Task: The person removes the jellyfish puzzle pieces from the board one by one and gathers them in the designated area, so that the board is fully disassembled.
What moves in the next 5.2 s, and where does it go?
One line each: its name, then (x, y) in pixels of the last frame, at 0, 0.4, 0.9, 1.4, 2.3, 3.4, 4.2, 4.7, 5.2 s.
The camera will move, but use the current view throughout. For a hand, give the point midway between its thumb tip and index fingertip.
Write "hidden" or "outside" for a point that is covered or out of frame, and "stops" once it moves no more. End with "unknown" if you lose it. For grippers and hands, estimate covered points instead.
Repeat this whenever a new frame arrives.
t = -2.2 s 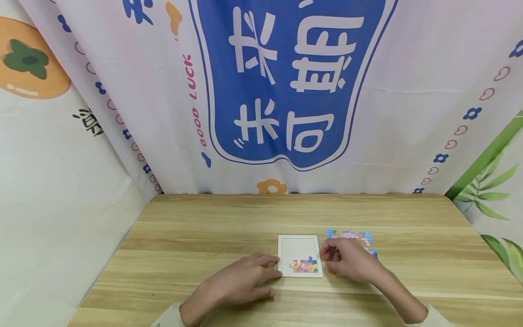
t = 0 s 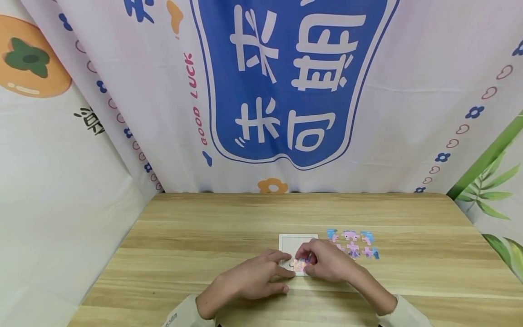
orange and pink puzzle piece: (298, 265) (298, 264) (298, 265) (303, 265) (340, 267) (358, 270) stops
right hand: (294, 265) (294, 265) (293, 260) (298, 260) (334, 261) (351, 266) (350, 268) stops

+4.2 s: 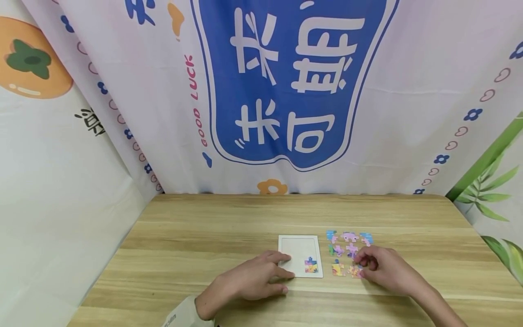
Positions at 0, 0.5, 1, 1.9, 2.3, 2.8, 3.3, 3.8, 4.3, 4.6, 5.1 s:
left hand: (284, 283) (284, 283) (284, 284) (295, 282) stops
right hand: (349, 270) (349, 269) (346, 267) (315, 264) (305, 266) (303, 267) (304, 270) (304, 266) (303, 260) (304, 260) (307, 259)

